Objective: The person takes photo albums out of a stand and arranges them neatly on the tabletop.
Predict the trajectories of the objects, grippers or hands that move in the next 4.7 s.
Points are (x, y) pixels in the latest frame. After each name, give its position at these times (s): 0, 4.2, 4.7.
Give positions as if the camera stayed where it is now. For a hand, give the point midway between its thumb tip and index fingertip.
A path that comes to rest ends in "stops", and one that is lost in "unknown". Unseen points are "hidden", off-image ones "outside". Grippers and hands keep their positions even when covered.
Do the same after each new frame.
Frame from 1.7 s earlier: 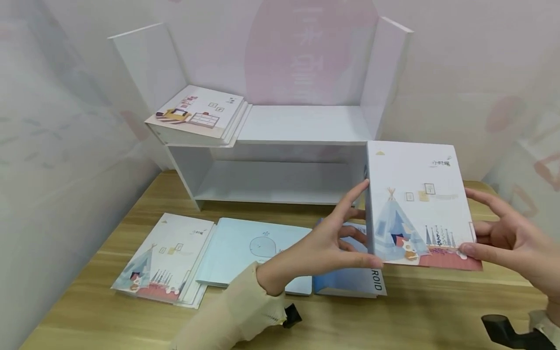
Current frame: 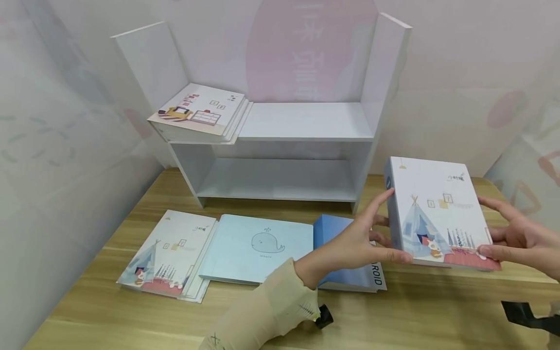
white photo album with tent illustration: (438, 212) (414, 247) (413, 248)
left hand: (393, 219) (378, 244) (374, 243)

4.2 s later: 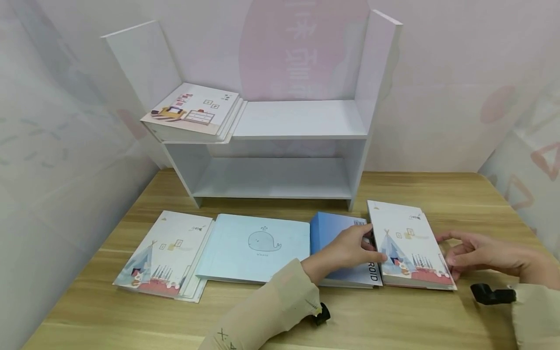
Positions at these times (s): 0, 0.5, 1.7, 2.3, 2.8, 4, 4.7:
left hand: (374, 241) (370, 240) (316, 222) (255, 199) (215, 181) (132, 122) (145, 118)

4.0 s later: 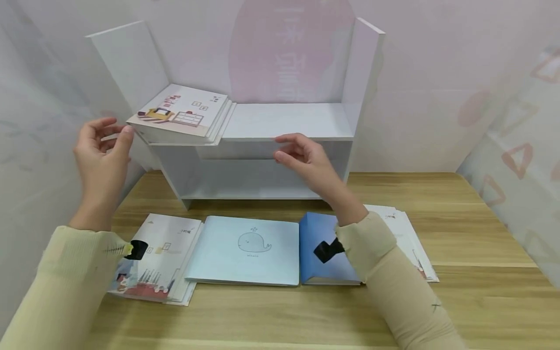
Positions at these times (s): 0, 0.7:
left hand: (118, 123) (131, 119)
right hand: (269, 149) (220, 139)

